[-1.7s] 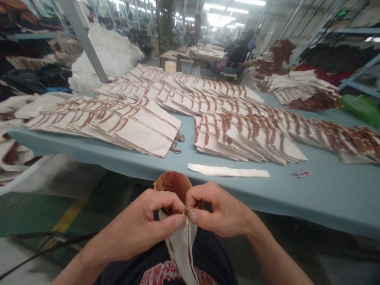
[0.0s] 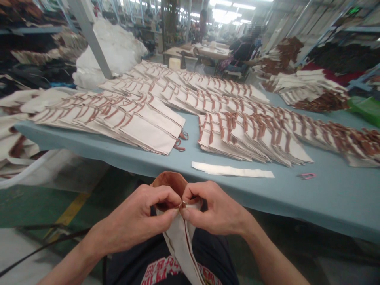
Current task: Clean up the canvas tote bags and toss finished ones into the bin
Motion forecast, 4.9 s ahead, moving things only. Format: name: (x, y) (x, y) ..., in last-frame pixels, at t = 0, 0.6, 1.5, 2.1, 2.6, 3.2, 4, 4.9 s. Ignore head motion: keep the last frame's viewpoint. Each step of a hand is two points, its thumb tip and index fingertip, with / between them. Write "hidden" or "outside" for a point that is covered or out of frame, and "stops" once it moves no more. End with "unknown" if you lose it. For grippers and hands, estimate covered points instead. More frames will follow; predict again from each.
cream canvas bag with brown trim: (180, 230) (180, 228) (181, 236) (180, 236) (179, 231) (179, 232) (188, 228) (182, 228)
left hand: (173, 210)/(174, 220) (169, 205)/(179, 213) (173, 212)/(174, 223) (177, 211)/(171, 221) (172, 209)/(172, 217) (171, 208)/(171, 219) (174, 205)/(185, 206) (178, 203)/(176, 218)
right hand: (184, 212)/(191, 212) (186, 206)/(190, 211) (183, 217)/(191, 222) (182, 217)/(186, 220) (183, 213)/(189, 216) (185, 213)/(185, 217) (186, 207)/(191, 209) (189, 210)/(188, 218)

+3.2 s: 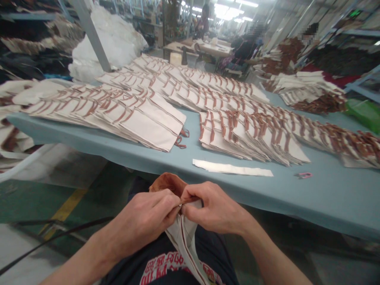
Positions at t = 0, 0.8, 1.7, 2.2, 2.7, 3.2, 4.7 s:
cream canvas bag with brown trim: (182, 229) (193, 224) (186, 224) (184, 226) (178, 221) (178, 211) (189, 220)
left hand: (174, 204)/(175, 216) (178, 202)/(189, 202) (182, 199)/(179, 215) (199, 210)/(177, 219) (186, 200)/(173, 213) (173, 219)/(166, 234) (176, 197)/(172, 212)
right hand: (188, 210)/(188, 214) (190, 204)/(194, 206) (193, 206)/(192, 214) (191, 215)/(199, 221) (191, 209)/(200, 220) (187, 214)/(195, 225) (178, 184)/(192, 198)

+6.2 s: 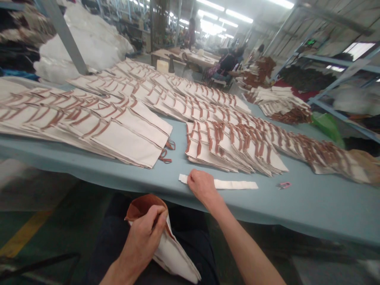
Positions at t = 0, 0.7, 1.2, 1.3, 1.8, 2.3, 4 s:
cream canvas bag with brown trim: (166, 241) (186, 225) (190, 222) (191, 222) (191, 222) (188, 220) (185, 233)
white fabric strip: (218, 184) (227, 183) (230, 184) (231, 184) (233, 184) (220, 172) (228, 173)
left hand: (165, 213)/(167, 216) (191, 183)/(187, 189) (190, 182)/(185, 189) (191, 183)/(186, 189) (193, 185)/(191, 190) (186, 180)/(182, 189) (188, 199)/(191, 180)
right hand: (187, 177)/(191, 179) (195, 178)/(195, 182) (198, 175)/(196, 179) (197, 176)/(193, 175) (197, 173)/(194, 176) (225, 166)/(221, 169) (246, 164)/(248, 164)

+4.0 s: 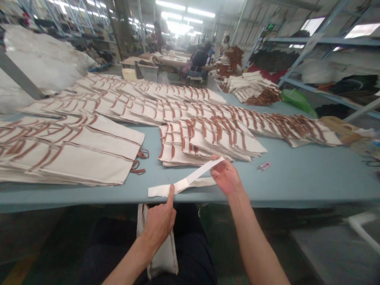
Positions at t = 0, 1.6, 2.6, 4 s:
cream canvas bag with brown trim: (161, 250) (161, 250) (163, 244) outside
white fabric strip: (199, 173) (182, 227) (198, 211) (137, 270)
left hand: (169, 208)/(170, 187) (169, 205)/(168, 184) (160, 192)/(165, 193) (123, 247)/(141, 247)
right hand: (217, 158)/(218, 158) (169, 202)/(171, 187) (204, 187)/(199, 188) (165, 250)/(163, 262)

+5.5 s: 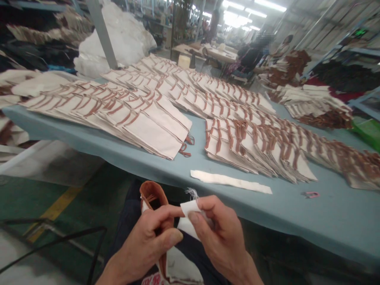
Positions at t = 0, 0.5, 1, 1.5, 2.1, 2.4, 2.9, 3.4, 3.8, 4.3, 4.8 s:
cream canvas bag with brown trim: (166, 255) (166, 255) (169, 242) (152, 250) (161, 234) (171, 233) (172, 241) (175, 238) (176, 240) (176, 237) (176, 233)
white fabric strip: (189, 218) (198, 217) (203, 232) (170, 250) (191, 228) (187, 226) (185, 225) (189, 226) (190, 227) (190, 224) (190, 221)
left hand: (185, 229)/(185, 228) (190, 215)/(191, 226) (170, 200)/(171, 215) (138, 240)/(136, 267) (160, 226)/(163, 238) (175, 216)/(178, 231) (181, 214)/(175, 239) (184, 210)/(169, 238) (186, 211)/(171, 237) (184, 220)/(183, 235) (181, 222)/(183, 230)
right hand: (187, 213)/(186, 218) (190, 216)/(190, 220) (195, 221)/(194, 227) (171, 240)/(168, 247) (189, 231)/(193, 239) (185, 226)/(190, 238) (183, 223)/(191, 232) (183, 223)/(192, 230) (186, 225)/(195, 230) (184, 223)/(192, 229) (182, 219)/(191, 225)

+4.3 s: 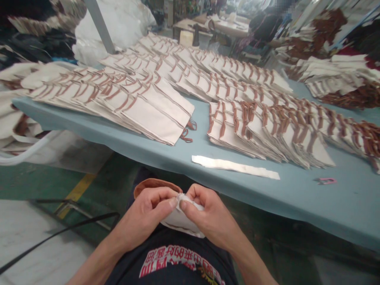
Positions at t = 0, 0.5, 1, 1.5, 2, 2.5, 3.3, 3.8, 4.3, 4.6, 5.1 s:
cream canvas bag with brown trim: (175, 216) (174, 213) (173, 212) (170, 213) (170, 207) (166, 208) (168, 217) (165, 223) (171, 223) (174, 223) (170, 227)
white fabric strip: (186, 204) (187, 202) (186, 216) (185, 214) (183, 207) (178, 214) (186, 229) (178, 241) (172, 245) (172, 246) (171, 253)
left hand: (179, 200)/(179, 214) (177, 202)/(180, 210) (177, 206)/(175, 215) (175, 200)/(177, 209) (172, 202)/(179, 204) (170, 203)/(182, 200) (169, 196)/(178, 202) (180, 208)/(175, 211) (175, 207)/(171, 216) (174, 209)/(172, 219) (174, 212)/(167, 225)
right hand: (181, 204)/(189, 209) (179, 200)/(188, 206) (178, 192)/(179, 200) (183, 195)/(184, 203) (180, 197)/(181, 202) (180, 198)/(183, 203) (174, 201)/(179, 195) (178, 205)/(181, 200) (183, 202)/(178, 208) (180, 206)/(179, 213) (184, 207)/(183, 222)

